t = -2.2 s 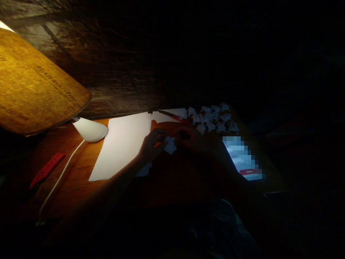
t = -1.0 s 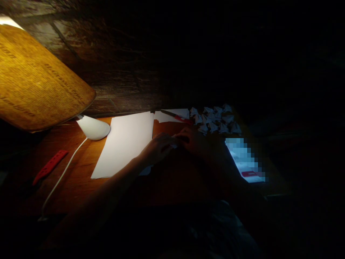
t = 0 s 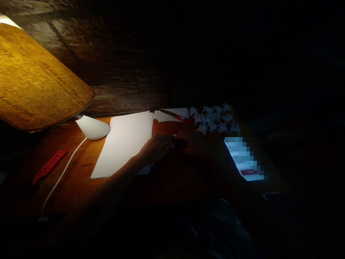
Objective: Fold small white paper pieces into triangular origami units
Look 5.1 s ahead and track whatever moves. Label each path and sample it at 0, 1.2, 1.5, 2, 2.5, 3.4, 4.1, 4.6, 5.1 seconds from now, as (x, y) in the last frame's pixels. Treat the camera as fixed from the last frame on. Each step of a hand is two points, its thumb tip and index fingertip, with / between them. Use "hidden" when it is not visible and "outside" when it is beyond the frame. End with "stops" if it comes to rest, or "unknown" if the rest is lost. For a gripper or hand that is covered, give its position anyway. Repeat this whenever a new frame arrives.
left hand: (170, 145)/(172, 147) (170, 144)/(173, 145) (172, 144)/(171, 146) (171, 143)/(173, 146) (172, 143)/(174, 144) (164, 147)/(174, 146) stops
right hand: (178, 147)/(173, 143) (175, 141)/(175, 142) (176, 142)/(176, 143) (176, 141)/(176, 142) (177, 139)/(177, 139) (177, 142)/(177, 141) (185, 145)/(177, 149) (184, 145)/(177, 151) (183, 144)/(175, 146)

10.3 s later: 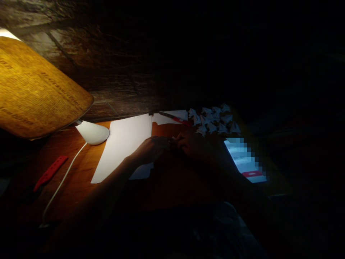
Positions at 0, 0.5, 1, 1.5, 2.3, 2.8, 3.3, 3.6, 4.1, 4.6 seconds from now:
small white folded paper piece: (173, 140) (174, 140) (173, 140) (176, 141) (176, 143) (175, 145) stops
left hand: (160, 149)/(170, 150) (160, 149)/(171, 150) (161, 149)/(172, 150) (164, 150)/(176, 148) (170, 156)/(178, 155) (171, 156)/(176, 154) (171, 157)/(176, 154) stops
right hand: (182, 146)/(178, 151) (182, 146)/(177, 150) (182, 144)/(176, 147) (183, 141)/(180, 140) (180, 142)/(181, 141) (180, 143)/(179, 144) (180, 145)/(178, 146) (181, 147)/(178, 147) (182, 146)/(179, 146) (186, 148)/(182, 150)

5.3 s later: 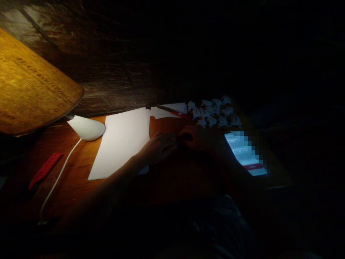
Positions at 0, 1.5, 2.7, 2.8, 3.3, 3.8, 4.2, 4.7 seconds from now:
left hand: (174, 147)/(178, 147) (170, 146)/(178, 144) (171, 147)/(176, 144) (170, 147)/(176, 144) (171, 147)/(176, 145) (170, 147)/(177, 143) (170, 147)/(177, 144) (166, 143)/(172, 144)
right hand: (182, 140)/(178, 139) (192, 141)/(183, 143) (187, 140)/(183, 141) (187, 139)/(182, 139) (188, 140)/(182, 141) (187, 139)/(183, 142) (185, 139)/(182, 139) (181, 143)/(175, 139)

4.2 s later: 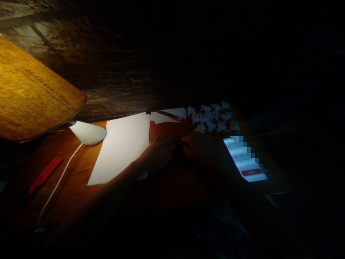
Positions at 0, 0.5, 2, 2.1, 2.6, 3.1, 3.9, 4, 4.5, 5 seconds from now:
left hand: (170, 152)/(177, 148) (166, 148)/(172, 148) (167, 153)/(181, 151) (166, 154)/(182, 151) (168, 154)/(181, 153) (167, 154)/(178, 154) (167, 155)/(179, 155) (167, 155)/(179, 155) (167, 155)/(180, 157) (166, 156)/(182, 155)
right hand: (185, 143)/(181, 143) (181, 148)/(175, 144) (184, 146)/(181, 147) (184, 146)/(181, 147) (181, 144)/(180, 146) (181, 142)/(180, 144) (180, 142)/(180, 143) stops

